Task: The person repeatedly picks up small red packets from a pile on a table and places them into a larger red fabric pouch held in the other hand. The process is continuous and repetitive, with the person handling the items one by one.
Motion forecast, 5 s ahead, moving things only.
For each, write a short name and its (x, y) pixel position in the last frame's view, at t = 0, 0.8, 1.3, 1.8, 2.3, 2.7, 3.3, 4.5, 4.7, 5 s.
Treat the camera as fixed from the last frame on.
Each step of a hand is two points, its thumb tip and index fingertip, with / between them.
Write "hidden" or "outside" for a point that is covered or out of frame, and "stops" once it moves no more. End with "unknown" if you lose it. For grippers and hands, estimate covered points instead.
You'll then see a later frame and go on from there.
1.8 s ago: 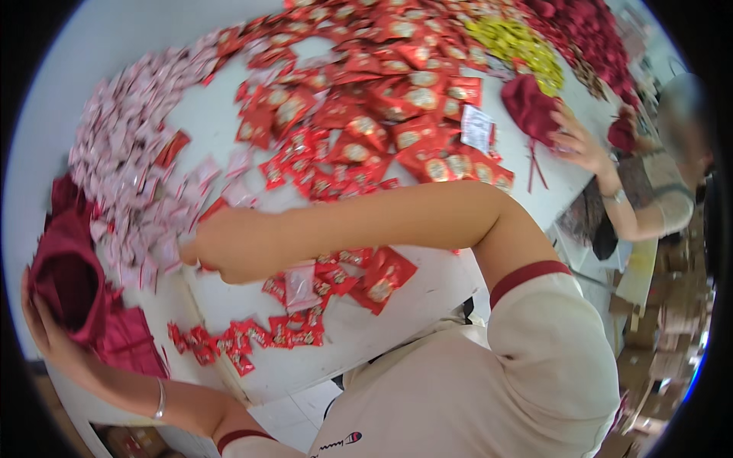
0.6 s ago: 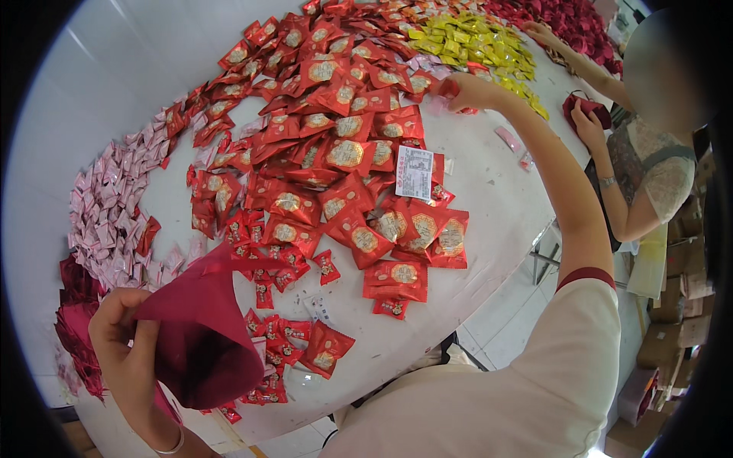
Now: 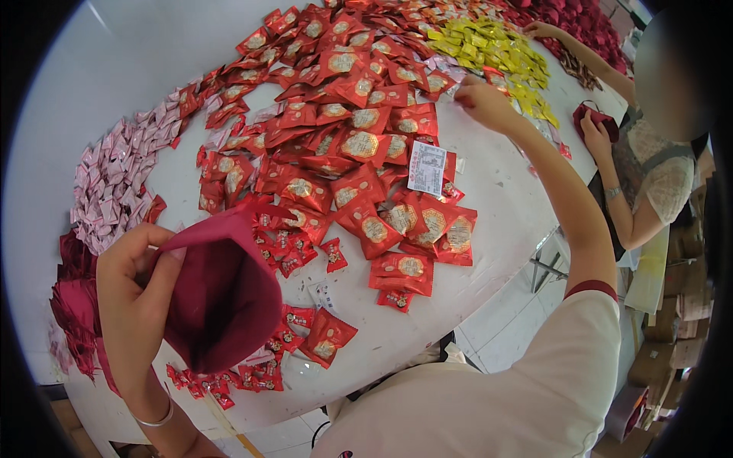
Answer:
dark red drawstring pouch: (221, 292) (207, 307) (177, 341) (522, 148) (573, 114) stops
dark red drawstring pouch: hidden hidden hidden hidden (158, 388) (170, 373) (172, 371) (157, 381) (153, 377) (123, 375)
handful of red and pink candy packets: (460, 92) (404, 119) (329, 162) hidden hidden hidden hidden hidden hidden hidden
handful of red and pink candy packets: hidden hidden hidden hidden hidden (238, 94) (157, 177) (174, 371) (175, 369) (146, 340)
left hand: (171, 253)/(172, 249) (344, 216)/(346, 212) (275, 177)/(286, 137) (147, 355)/(137, 350) (147, 406)/(145, 405) (156, 381)/(152, 383) (152, 380)/(150, 382) (138, 391)/(134, 395) (133, 385)/(127, 390) (98, 393)/(93, 395)
right hand: (461, 104)/(454, 97) (344, 292)/(332, 288) (332, 186)/(330, 139) (531, 109)/(524, 89) (289, 93)/(274, 78) (249, 98)/(234, 92) (160, 177)/(156, 166) (190, 362)/(181, 370) (191, 367)/(186, 371) (170, 374)/(162, 353)

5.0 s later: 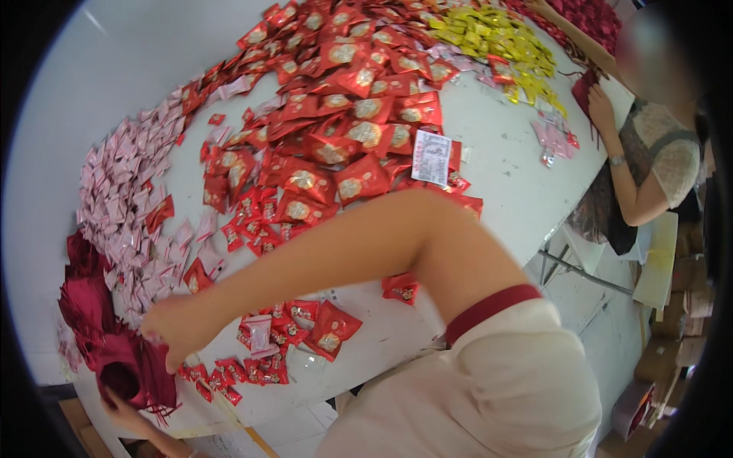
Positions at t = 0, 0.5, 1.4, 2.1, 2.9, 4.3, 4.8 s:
dark red drawstring pouch: (132, 369) (157, 342) (213, 300) (534, 127) (599, 92) stops
handful of red and pink candy packets: (152, 334) (464, 63) (318, 232) hidden hidden hidden hidden
handful of red and pink candy packets: hidden hidden hidden hidden hidden (154, 240) (205, 219)
left hand: (106, 387)/(101, 389) (115, 344)/(108, 328) (278, 211)/(283, 236) (164, 357)/(152, 353) (180, 385)/(180, 389) (165, 388)/(149, 380) unknown
right hand: (176, 368)/(168, 346) (473, 73)/(464, 62) (313, 246)/(292, 224) (547, 100)/(541, 81) (294, 68)/(291, 52) (144, 239)/(140, 239) (197, 230)/(201, 216)

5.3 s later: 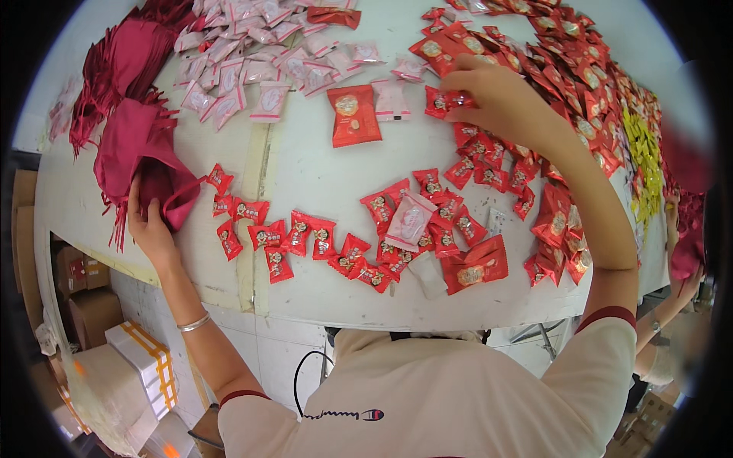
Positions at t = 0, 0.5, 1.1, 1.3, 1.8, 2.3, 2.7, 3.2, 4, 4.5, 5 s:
dark red drawstring pouch: (164, 183) (151, 179) (118, 124) (190, 70) (556, 173) (614, 179) (676, 214) (642, 238) (674, 233) stops
dark red drawstring pouch: hidden hidden hidden hidden (129, 145) (129, 145) (129, 145) (129, 145) (122, 154) (142, 112) (126, 93)
handful of red and pink candy packets: (456, 101) (499, 152) (638, 226) (638, 210) (650, 202) (570, 215) hidden hidden hidden hidden hidden
handful of red and pink candy packets: hidden hidden hidden hidden hidden hidden hidden hidden hidden (543, 37) outside
left hand: (153, 202)/(138, 178) (148, 199)/(136, 177) (77, 142)/(68, 102) (116, 103)/(120, 25) (535, 211)/(576, 115) (585, 226)/(624, 166) (626, 241)/(662, 193) (551, 196)/(572, 109) (83, 163)/(81, 162) (83, 77)/(90, 67) (69, 66)/(76, 58)
right hand: (458, 111)/(453, 100) (494, 168)/(475, 156) (628, 213)/(630, 223) (630, 207)/(631, 209) (652, 195)/(648, 179) (574, 213)/(572, 193) (623, 173)/(604, 156) (656, 218)/(656, 209) (546, 50)/(544, 38) (541, 32)/(543, 34) outside

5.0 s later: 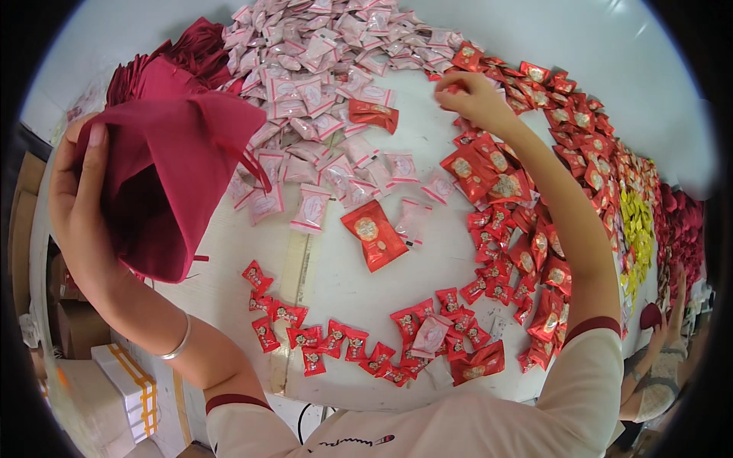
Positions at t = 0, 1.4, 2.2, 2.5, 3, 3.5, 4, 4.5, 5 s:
dark red drawstring pouch: (166, 177) (171, 158) (355, 192) (413, 257) (427, 265) (611, 333) (625, 327) (651, 303) (629, 298)
handful of red and pink candy packets: (454, 89) hidden (621, 303) (622, 233) (629, 234) (639, 313) hidden hidden hidden
left hand: (98, 133)/(106, 118) (112, 102)/(115, 87) (330, 124)/(327, 110) (427, 190)/(421, 187) (444, 219)/(447, 214) (590, 274)/(581, 270) (607, 269)/(605, 267) (648, 342)/(655, 322) (180, 204)/(166, 185)
right hand: (442, 99)/(440, 93) (248, 276)/(240, 246) (614, 299)/(619, 288) (620, 242)/(620, 228) (622, 236)/(622, 228) (646, 313)/(648, 274) (572, 275)/(561, 264) (637, 274)/(638, 256) (652, 261)/(652, 256)

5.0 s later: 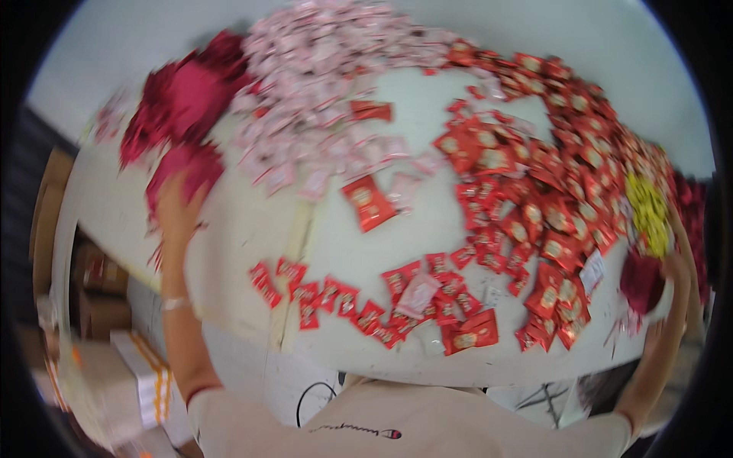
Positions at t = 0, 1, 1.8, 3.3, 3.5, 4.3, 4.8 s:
dark red drawstring pouch: (641, 282) (676, 303) (676, 303) (676, 303) (676, 303) hidden hidden
dark red drawstring pouch: (187, 177) (179, 190) (152, 269) (355, 289) (398, 291) (601, 236) (635, 288)
handful of red and pink candy packets: hidden (505, 72) (483, 86) (509, 203) (500, 198) hidden hidden
left hand: (204, 186)/(192, 171) (157, 210)/(158, 214) (115, 260)/(113, 248) (281, 244)/(269, 224) (323, 230)/(324, 209) (627, 298)/(632, 281) (354, 167)/(351, 139)
right hand: (664, 244)/(664, 239) (517, 85)/(505, 71) (483, 93)/(475, 80) (518, 224)/(516, 220) (512, 218)/(510, 211) (599, 259)/(594, 239) (637, 285)/(639, 276)

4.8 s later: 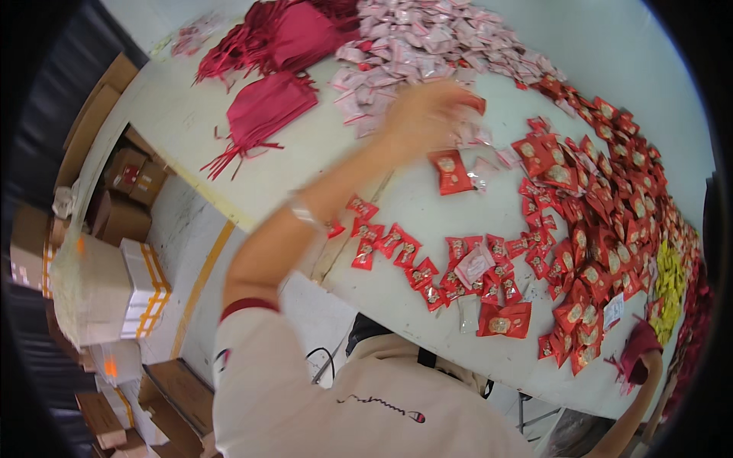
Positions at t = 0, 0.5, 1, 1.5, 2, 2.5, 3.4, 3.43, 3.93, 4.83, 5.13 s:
dark red drawstring pouch: (639, 349) (664, 375) stops
dark red drawstring pouch: (269, 106) (269, 106) (269, 106) (278, 106) (276, 109) (272, 103) (217, 83) (216, 87) (272, 101) (478, 105) (474, 110)
handful of red and pink candy packets: hidden hidden (548, 94) (535, 87) (543, 94) (539, 88) (531, 103) (525, 112) (545, 142) (568, 186) (566, 180)
left hand: (464, 128)/(468, 106) (252, 125)/(251, 122) (260, 126)/(259, 119) (263, 120)/(259, 118) (253, 113)/(251, 118) (261, 118)/(260, 125) (199, 85)/(190, 63) (199, 87)/(191, 63) (231, 99)/(229, 54) (467, 88)/(483, 29) (467, 95)/(487, 41)
right hand: (642, 346)/(646, 339) (645, 215)/(647, 202) (548, 107)/(550, 93) (533, 88)/(538, 81) (542, 95)/(539, 90) (532, 92)/(538, 89) (520, 103)/(519, 96) (515, 119)/(514, 111) (350, 208)/(343, 193) (577, 199)/(570, 180) (571, 191)/(570, 175)

